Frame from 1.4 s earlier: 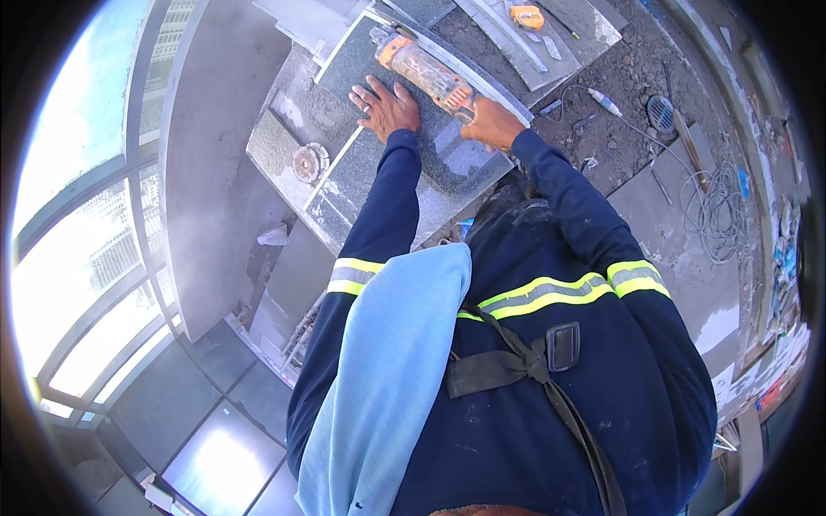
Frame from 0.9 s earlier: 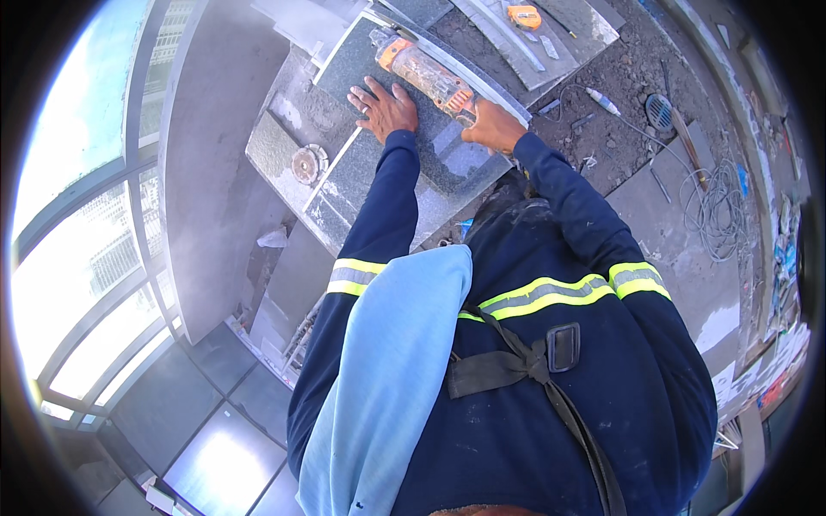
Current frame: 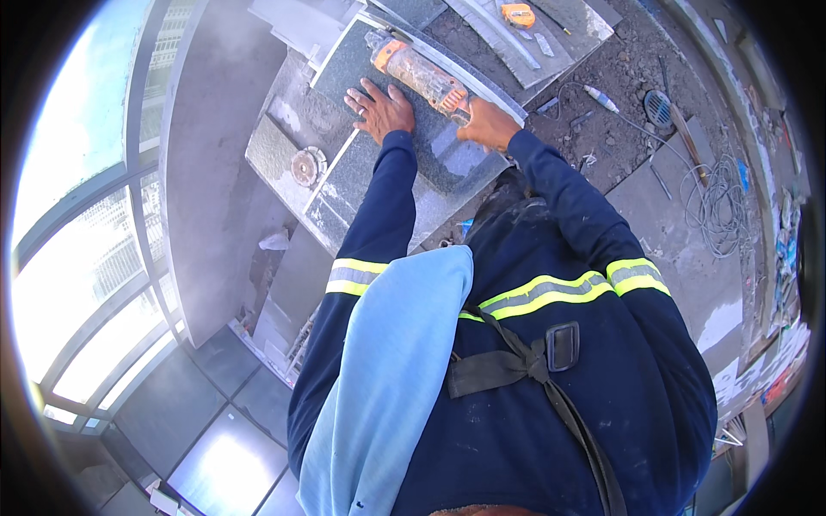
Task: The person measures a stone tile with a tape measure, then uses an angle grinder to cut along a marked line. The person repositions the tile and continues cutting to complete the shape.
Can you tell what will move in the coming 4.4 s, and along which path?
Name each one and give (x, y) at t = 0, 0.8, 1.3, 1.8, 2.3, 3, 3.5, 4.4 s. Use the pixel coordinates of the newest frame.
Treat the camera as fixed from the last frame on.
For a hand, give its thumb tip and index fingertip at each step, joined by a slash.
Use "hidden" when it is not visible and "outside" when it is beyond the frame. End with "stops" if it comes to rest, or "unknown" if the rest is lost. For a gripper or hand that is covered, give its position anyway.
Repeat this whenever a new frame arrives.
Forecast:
orange angle grinder: (421, 75) (425, 78) (425, 79) (425, 78) (426, 78) (428, 80) (431, 82) (437, 87)
right hand: (462, 133)/(474, 122) (468, 138)/(480, 127) (466, 138)/(478, 123) (466, 138)/(478, 126) (468, 139)/(480, 128) (470, 140)/(481, 128) (474, 143)/(485, 129) (477, 148)/(490, 134)

